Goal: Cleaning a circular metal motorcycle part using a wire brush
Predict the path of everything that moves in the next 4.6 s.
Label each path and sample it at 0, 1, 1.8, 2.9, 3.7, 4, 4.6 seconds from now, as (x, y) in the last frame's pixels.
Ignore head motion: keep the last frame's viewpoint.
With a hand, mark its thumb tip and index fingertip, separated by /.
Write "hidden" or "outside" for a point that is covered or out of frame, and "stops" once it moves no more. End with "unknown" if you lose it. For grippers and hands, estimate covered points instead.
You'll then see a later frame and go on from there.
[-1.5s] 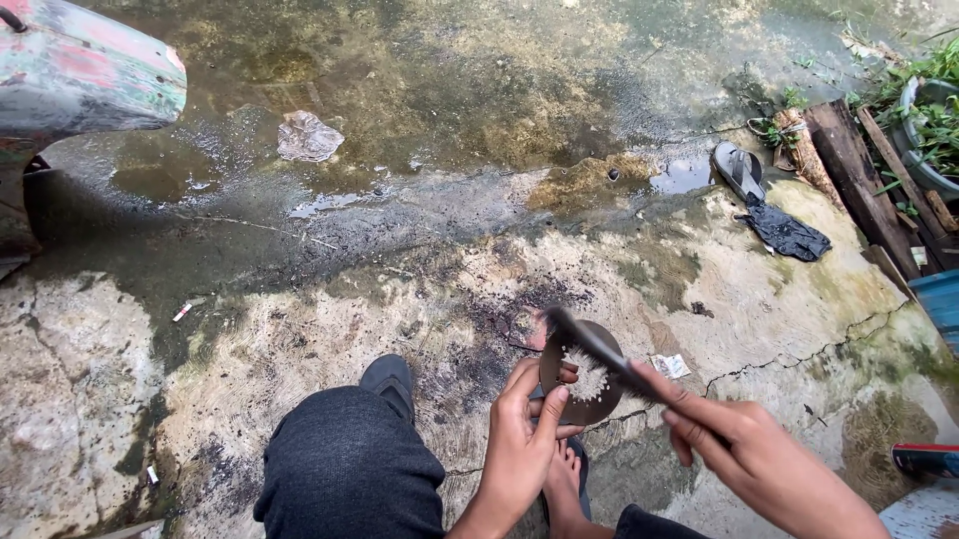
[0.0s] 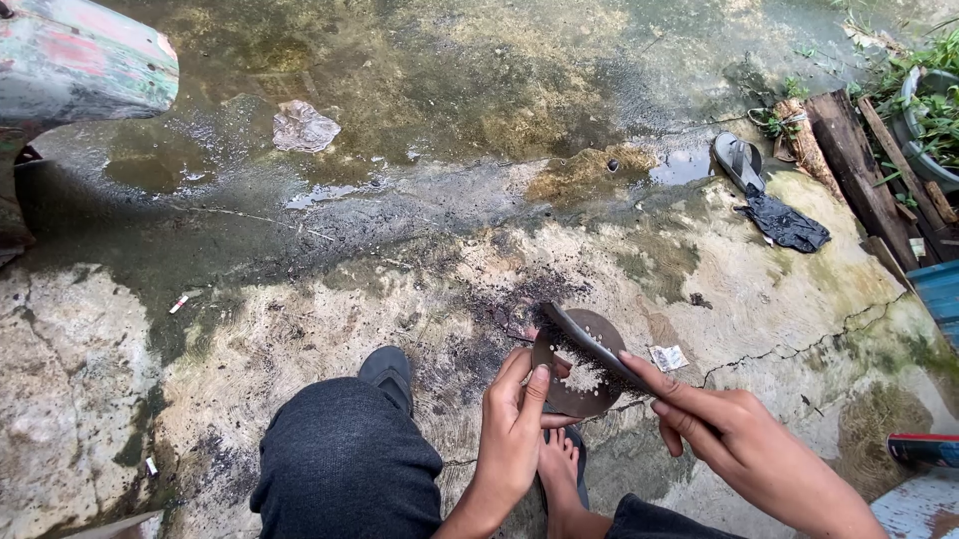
wire brush with red handle: (629, 373) (625, 360) (620, 374) (639, 376) (650, 369) (641, 376) (636, 376)
left hand: (545, 364)/(567, 352) (555, 369)/(578, 369) (552, 367)/(568, 373) (550, 368)/(573, 367) (548, 369)/(574, 366) (546, 370)/(571, 367) (541, 367)/(565, 360)
right hand: (662, 415)/(624, 352) (659, 407)/(624, 342) (653, 417)/(612, 356) (665, 403)/(627, 346) (674, 395)/(638, 334) (666, 405)/(626, 347) (665, 406)/(626, 349)

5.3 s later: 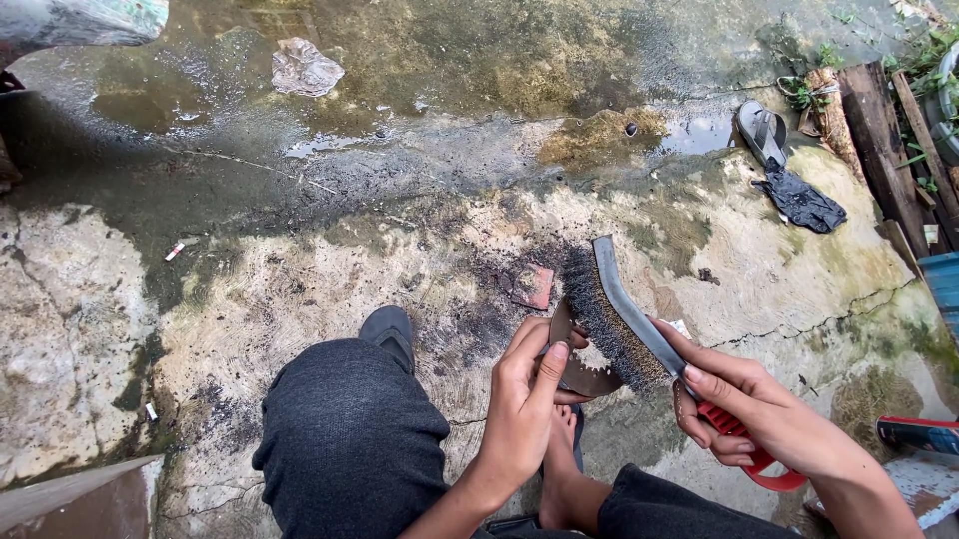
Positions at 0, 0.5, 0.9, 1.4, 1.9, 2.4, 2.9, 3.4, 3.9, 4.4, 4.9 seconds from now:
round metal disc with toothed center hole: (590, 343) (590, 341) (590, 342) (589, 341) (586, 340) (587, 339) (589, 338) (588, 339) (595, 336) (618, 340) (640, 366)
wire brush with red handle: (661, 352) (665, 348) (663, 350) (662, 352) (658, 354) (661, 352) (661, 351) (655, 364) (671, 340) (684, 310) (723, 282)
left hand: (563, 343)/(589, 337) (562, 342)/(590, 340) (562, 339)/(588, 338) (563, 341)/(587, 338) (562, 340)/(584, 340) (563, 339)/(587, 338) (564, 337)/(588, 336) (561, 336)/(582, 336) (565, 339)/(591, 338) (575, 348)/(607, 348) (609, 372)/(632, 387)
right hand: (689, 381)/(650, 320) (693, 376)/(656, 319) (692, 378)/(652, 321) (689, 379)/(651, 324) (686, 383)/(648, 325) (685, 381)/(648, 324) (686, 381)/(647, 323) (687, 394)/(647, 335) (696, 371)/(662, 309) (677, 354)/(685, 280) (705, 346)/(715, 292)

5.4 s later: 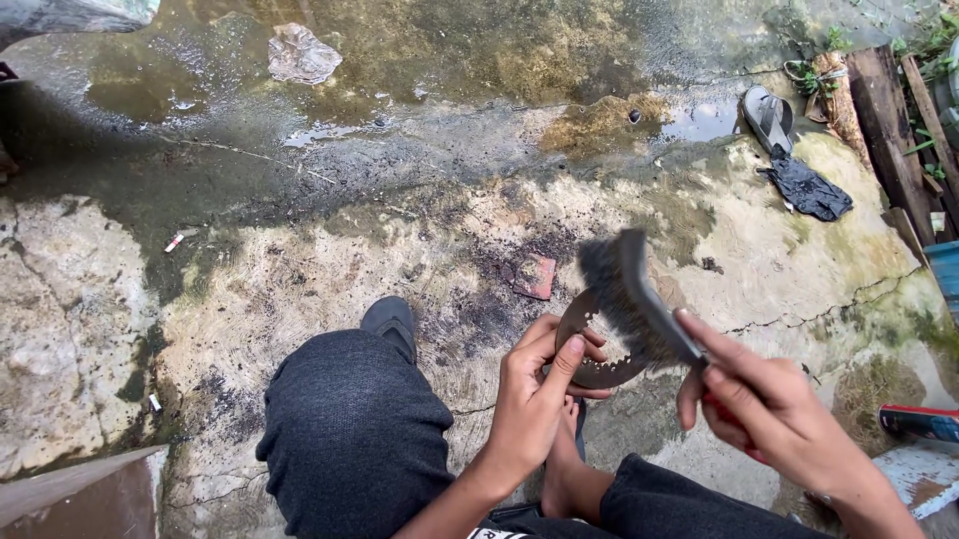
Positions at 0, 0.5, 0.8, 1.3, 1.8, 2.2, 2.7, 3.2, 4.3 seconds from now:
round metal disc with toothed center hole: (602, 337) (592, 333) (598, 325) (590, 323) (587, 320) (588, 325) (586, 323) (586, 320) (590, 312)
wire brush with red handle: (677, 346) (668, 333) (667, 327) (660, 352) (648, 362) (666, 338) (656, 345) (653, 350) (645, 358)
left hand: (581, 341)/(605, 354) (568, 330)/(594, 353) (595, 349)/(605, 345) (554, 326)/(583, 341) (550, 326)/(566, 317) (557, 327)/(588, 343) (553, 324)/(584, 338) (559, 327)/(587, 329) (554, 324)/(577, 328)
right hand: (714, 380)/(680, 313) (693, 367)/(659, 302) (694, 359)/(663, 296) (692, 381)/(650, 319) (685, 393)/(638, 331) (698, 371)/(656, 310) (687, 379)/(646, 318) (684, 386)/(643, 323) (679, 398)/(636, 335)

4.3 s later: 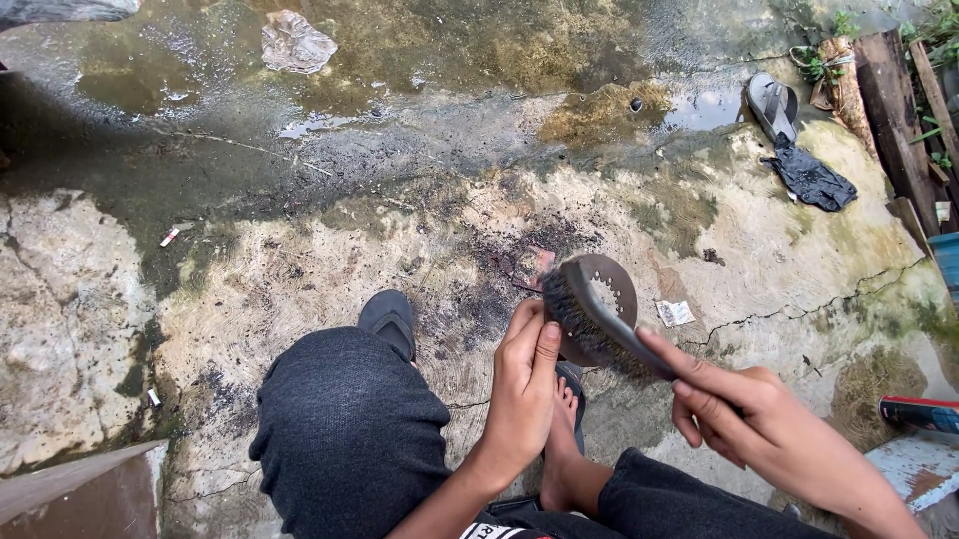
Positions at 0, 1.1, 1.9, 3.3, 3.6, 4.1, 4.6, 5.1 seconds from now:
round metal disc with toothed center hole: (590, 310) (596, 314) (593, 318) (581, 324) stops
wire brush with red handle: (646, 356) (659, 346) (664, 341) (658, 350) (664, 352) (660, 367) (671, 349) (662, 353)
left hand: (553, 323)/(577, 326) (561, 322)/(593, 328) (559, 324)/(591, 333) (557, 324)/(581, 342) (549, 322)/(571, 340) (549, 324)/(564, 337) (549, 326)/(570, 347) (548, 323)/(570, 344)
right hand: (681, 397)/(637, 332) (692, 389)/(649, 320) (701, 386)/(658, 315) (696, 387)/(647, 328) (699, 385)/(653, 325) (696, 397)/(646, 339) (702, 384)/(662, 319) (696, 390)/(654, 324)

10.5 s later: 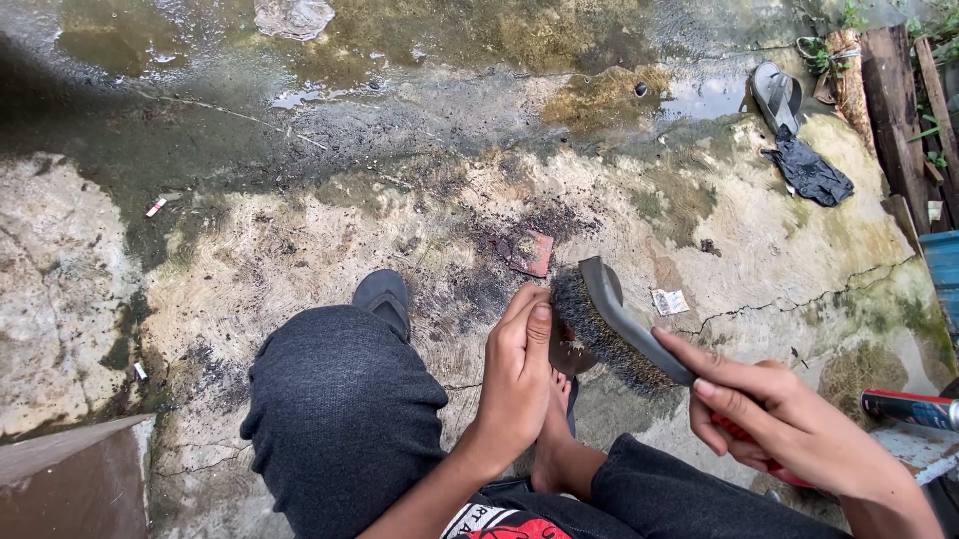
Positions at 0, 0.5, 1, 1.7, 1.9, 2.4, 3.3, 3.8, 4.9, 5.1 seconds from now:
round metal disc with toothed center hole: (583, 319) (582, 318) (583, 318) (587, 310) (588, 307) (588, 311) (591, 318) (592, 317) (567, 329) (560, 298)
wire brush with red handle: (664, 361) (664, 353) (661, 356) (664, 345) (662, 351) (666, 345) (675, 333) (676, 338) (647, 349) (617, 349)
left hand: (543, 304)/(565, 305) (545, 300)/(575, 313) (542, 299)/(574, 307) (546, 303)/(577, 319) (548, 300)/(575, 316) (548, 302)/(577, 324) (547, 301)/(582, 335) (552, 300)/(581, 330) (526, 315)/(551, 337) (517, 287)/(519, 270)
right hand: (703, 395)/(654, 332) (702, 387)/(656, 323) (700, 389)/(654, 327) (701, 380)/(655, 318) (700, 385)/(653, 323) (699, 379)/(655, 314) (705, 370)/(667, 302) (710, 373)/(666, 309) (676, 383)/(633, 318) (656, 391)/(615, 327)

